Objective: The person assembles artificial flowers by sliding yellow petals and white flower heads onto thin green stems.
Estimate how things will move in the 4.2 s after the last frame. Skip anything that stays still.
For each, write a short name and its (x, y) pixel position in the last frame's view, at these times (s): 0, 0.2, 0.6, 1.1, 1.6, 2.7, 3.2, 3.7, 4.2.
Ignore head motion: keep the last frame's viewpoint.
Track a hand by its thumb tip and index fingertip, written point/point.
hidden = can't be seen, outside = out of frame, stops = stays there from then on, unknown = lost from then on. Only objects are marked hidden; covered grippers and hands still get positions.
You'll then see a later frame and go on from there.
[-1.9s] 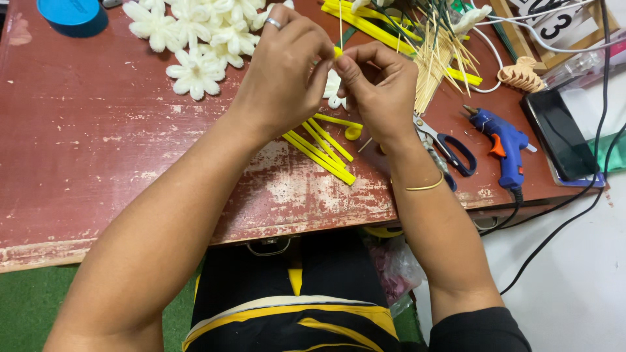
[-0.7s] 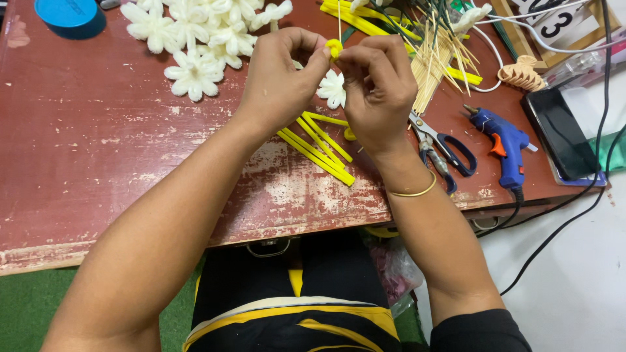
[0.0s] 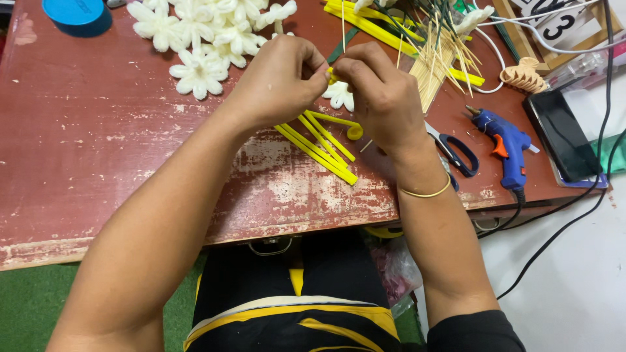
coiled yellow pipe cleaner: (331, 74) (330, 83) (330, 97) (326, 95) (330, 73) (330, 60) (323, 71) (322, 68) (323, 56)
left hand: (321, 77)/(321, 93) (320, 81)/(310, 101) (316, 98)/(304, 106) (314, 95)/(309, 108) (333, 82)/(333, 85) (332, 65)/(331, 68) (315, 81)/(295, 94) (318, 77)/(305, 91) (320, 64)/(303, 81)
right hand: (351, 67)/(339, 68) (353, 79)/(336, 73) (348, 90)/(336, 88) (335, 94)/(334, 91) (335, 74)/(338, 74) (333, 66)/(340, 71) (328, 73)/(334, 74) (329, 69)/(331, 69) (331, 64)/(331, 67)

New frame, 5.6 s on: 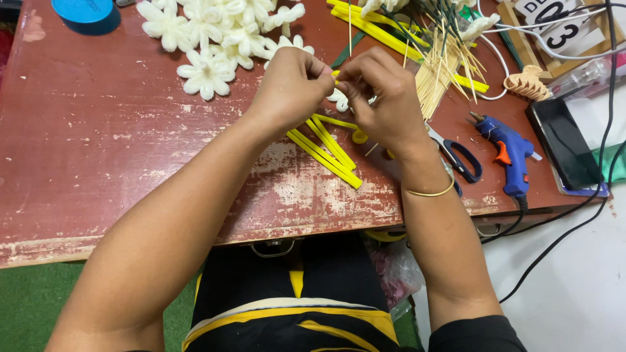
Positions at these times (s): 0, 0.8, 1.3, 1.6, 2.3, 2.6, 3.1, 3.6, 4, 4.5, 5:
coiled yellow pipe cleaner: (335, 76) (333, 78) (336, 78) (338, 79) (341, 72) (340, 72) (343, 69) (343, 66) (345, 65) (346, 60) (353, 66)
left hand: (330, 79)/(328, 102) (326, 82)/(329, 103) (326, 81)/(327, 100) (331, 82)/(337, 102) (332, 73)/(335, 80) (329, 73)/(334, 82) (333, 70)/(344, 76) (336, 67)/(341, 75) (336, 64)/(342, 70) (343, 61)/(343, 60) (347, 66)/(351, 55)
right hand: (339, 80)/(343, 82) (339, 85)/(341, 86) (338, 83)/(342, 84) (337, 79)/(344, 75) (338, 78)/(342, 72) (340, 79)/(340, 74) (343, 73)/(346, 70) (342, 70)/(344, 64) (344, 69)/(346, 62) (349, 65)/(356, 58) (355, 64)/(375, 54)

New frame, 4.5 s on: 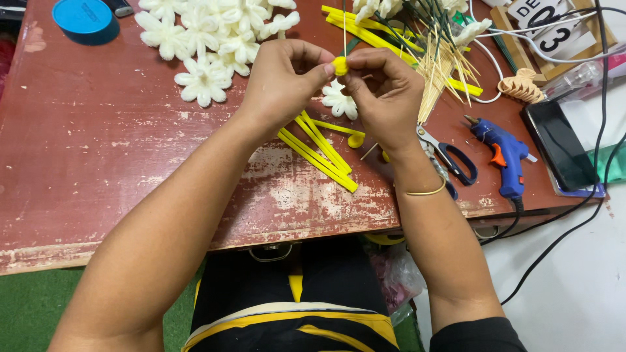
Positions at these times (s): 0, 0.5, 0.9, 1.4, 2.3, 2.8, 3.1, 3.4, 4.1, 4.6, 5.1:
coiled yellow pipe cleaner: (339, 66) (346, 71) (368, 60) (371, 141) stops
yellow pipe cleaner: (335, 127) (335, 127) (335, 127) (335, 127) (347, 127) (362, 119) (380, 120) (383, 118) (342, 61) (343, 74) (342, 61)
left hand: (335, 66)/(336, 65) (339, 71)/(343, 60) (346, 67)/(342, 60) (316, 65)/(314, 59) (343, 127)/(331, 120) (336, 115)/(340, 112) (322, 114)/(330, 83) (337, 115)/(338, 109) (332, 86)/(337, 85) (328, 97)/(332, 93) (321, 76)/(327, 70)
right hand: (342, 70)/(348, 63) (347, 69)/(366, 60) (369, 60)/(386, 56) (408, 144)/(405, 138) (380, 252)/(377, 249) (396, 127)/(390, 126) (433, 138)/(426, 139) (427, 135)/(426, 131) (347, 48)/(334, 54) (349, 64)/(345, 66) (351, 60)/(352, 61)

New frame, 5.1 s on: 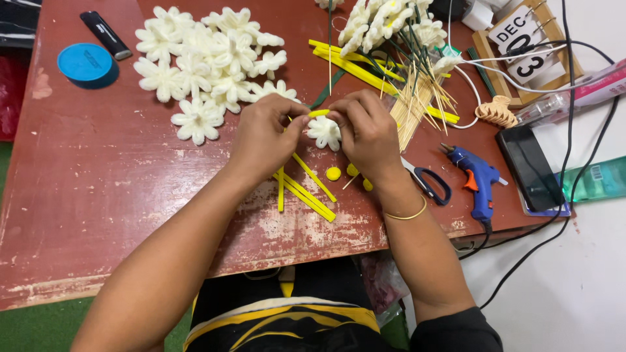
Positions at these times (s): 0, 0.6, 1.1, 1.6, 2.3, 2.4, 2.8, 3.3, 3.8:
yellow pipe cleaner: (321, 112) (317, 124) (323, 128) (305, 115) (313, 128) (318, 125) (323, 121) (321, 119) (308, 110)
left hand: (304, 119)/(309, 113) (308, 135)/(305, 135) (316, 138)/(319, 138) (298, 114)/(299, 116) (306, 121)/(305, 123) (313, 124)/(311, 123) (316, 123)/(317, 123) (315, 119)/(314, 121) (299, 107)/(298, 108)
right hand: (329, 109)/(331, 108) (324, 110)/(329, 110) (329, 114)/(334, 109) (311, 129)/(315, 123) (318, 125)/(318, 125) (325, 116)/(323, 120) (329, 112)/(328, 126) (327, 119)/(322, 130) (316, 130)/(317, 120)

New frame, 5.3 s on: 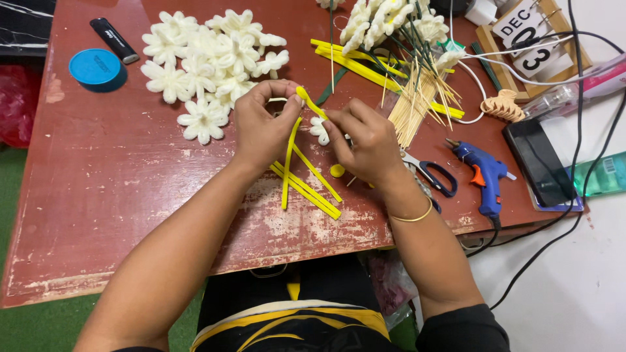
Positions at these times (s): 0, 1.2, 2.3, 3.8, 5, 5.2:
yellow pipe cleaner: (307, 101) (323, 114) (324, 137) (326, 121) (322, 123) (320, 125)
left hand: (295, 95)/(295, 95) (320, 119)/(321, 117) (319, 141)/(314, 140) (321, 121)/(324, 123) (313, 124)/(312, 128) (312, 129)/(312, 133)

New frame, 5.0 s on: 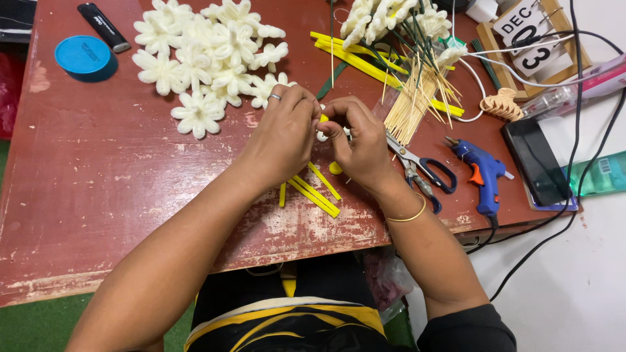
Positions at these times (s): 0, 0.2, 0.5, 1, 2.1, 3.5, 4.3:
yellow pipe cleaner: (324, 119) (322, 121) (320, 122) (319, 124) (331, 107) (329, 120) (325, 132)
left hand: (314, 120)/(314, 124) (313, 125)/(313, 129) (310, 125)/(310, 134) (310, 126)/(309, 133) (322, 107)/(325, 106) (325, 127)/(327, 129) (318, 136)/(323, 140)
right hand: (320, 118)/(325, 114) (318, 122)/(323, 118) (317, 125)/(322, 122) (315, 124)/(319, 123) (341, 104)/(336, 100) (347, 106)/(333, 117) (331, 125)/(332, 128)

